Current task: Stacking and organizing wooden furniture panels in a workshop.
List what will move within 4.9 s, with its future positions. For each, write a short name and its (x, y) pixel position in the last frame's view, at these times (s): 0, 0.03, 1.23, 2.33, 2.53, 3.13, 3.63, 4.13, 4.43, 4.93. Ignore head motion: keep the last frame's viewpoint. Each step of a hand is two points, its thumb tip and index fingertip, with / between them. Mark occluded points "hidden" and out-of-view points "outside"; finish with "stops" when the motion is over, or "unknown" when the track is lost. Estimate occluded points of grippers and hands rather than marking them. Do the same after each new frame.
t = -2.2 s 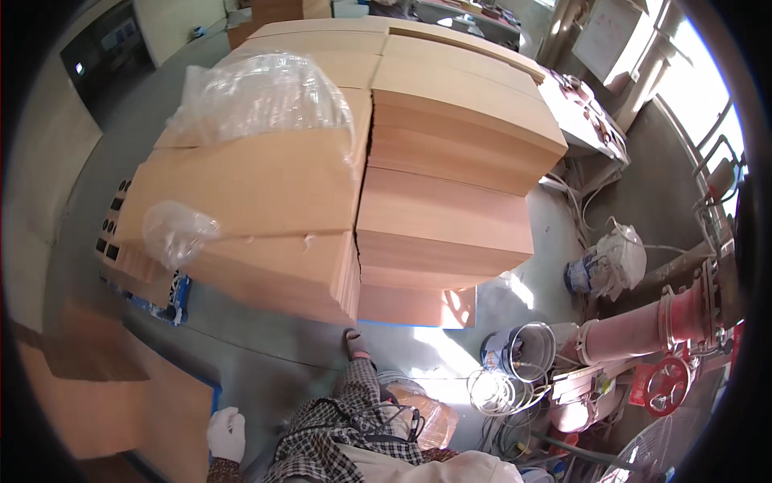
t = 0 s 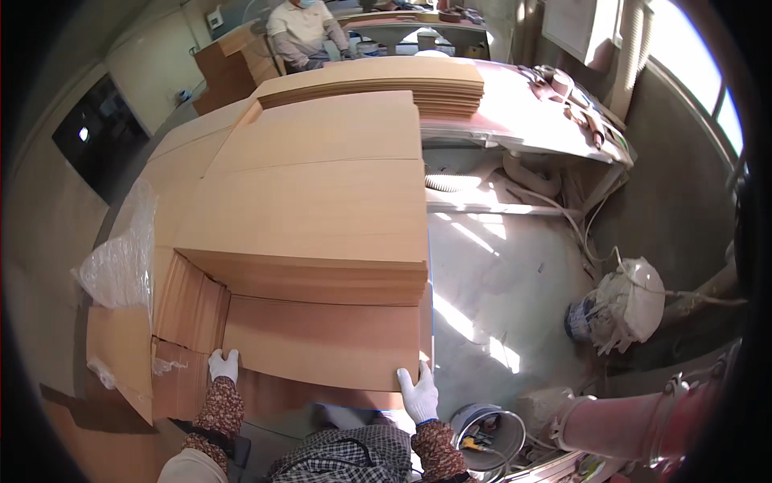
bundle of tan wooden panels: (323, 344) (323, 344) (288, 365) (313, 382) (309, 380) (259, 438) (200, 472) (162, 481) outside hidden
left hand: (236, 354)/(218, 354) (235, 353)/(219, 354) (240, 349)/(258, 349) (259, 361)/(278, 362) (273, 365)/(286, 370) (250, 424)/(268, 421) (204, 444)/(220, 437) (182, 471)/(197, 470) outside outside
right hand: (399, 373)/(423, 362) (400, 373)/(423, 362) (419, 411)/(414, 408) (461, 350)/(451, 352) (433, 338)/(429, 342) (309, 348)/(319, 352) (226, 401)/(244, 400) (195, 412)/(212, 412) (188, 421)/(204, 420) (181, 444)/(196, 441)

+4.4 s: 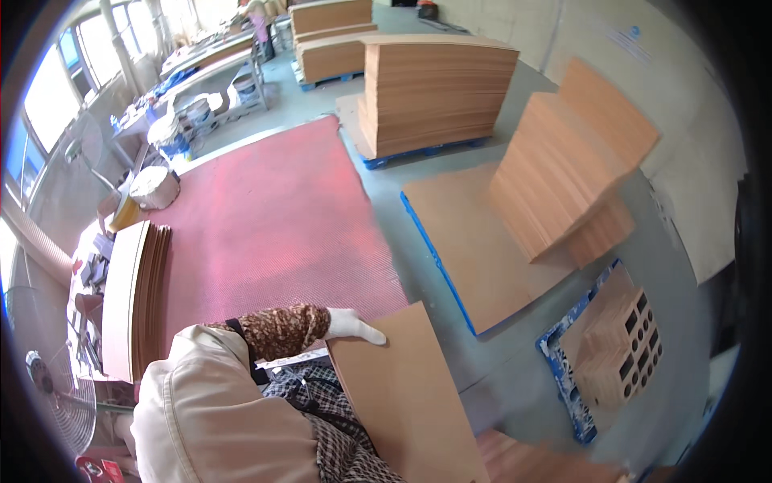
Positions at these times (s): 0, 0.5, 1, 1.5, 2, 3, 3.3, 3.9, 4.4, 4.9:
bundle of tan wooden panels: (408, 398) (359, 258) (347, 225) (369, 229) (374, 238) (386, 262) stops
left hand: (385, 338)/(374, 340) (342, 191)/(339, 205) (335, 190)/(318, 173) (384, 211)/(385, 200) (461, 414)/(471, 406) outside outside outside outside outside
right hand: (463, 432)/(449, 425) (457, 390)/(445, 388) (420, 346)/(411, 358) (399, 391)/(399, 401) (365, 461)/(351, 468) outside outside outside outside outside

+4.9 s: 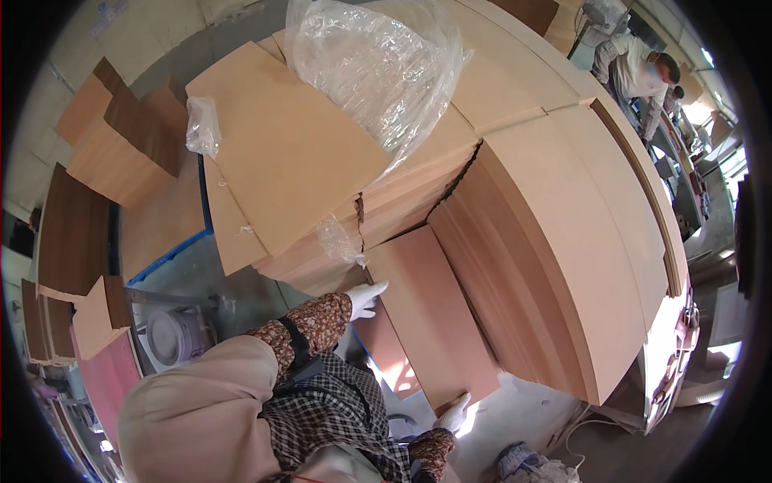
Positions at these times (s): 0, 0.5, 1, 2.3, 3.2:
bundle of tan wooden panels: (432, 316) (422, 318) (414, 354) (204, 378) (207, 335)
left hand: (387, 282)/(377, 287) (380, 267)/(381, 276) (354, 295)/(360, 303) (191, 383)/(205, 390) (235, 394)/(246, 397)
right hand: (468, 393)/(464, 396) (467, 397)/(455, 393) (466, 433)/(454, 426) (322, 348)/(332, 351) (209, 256)/(224, 259)

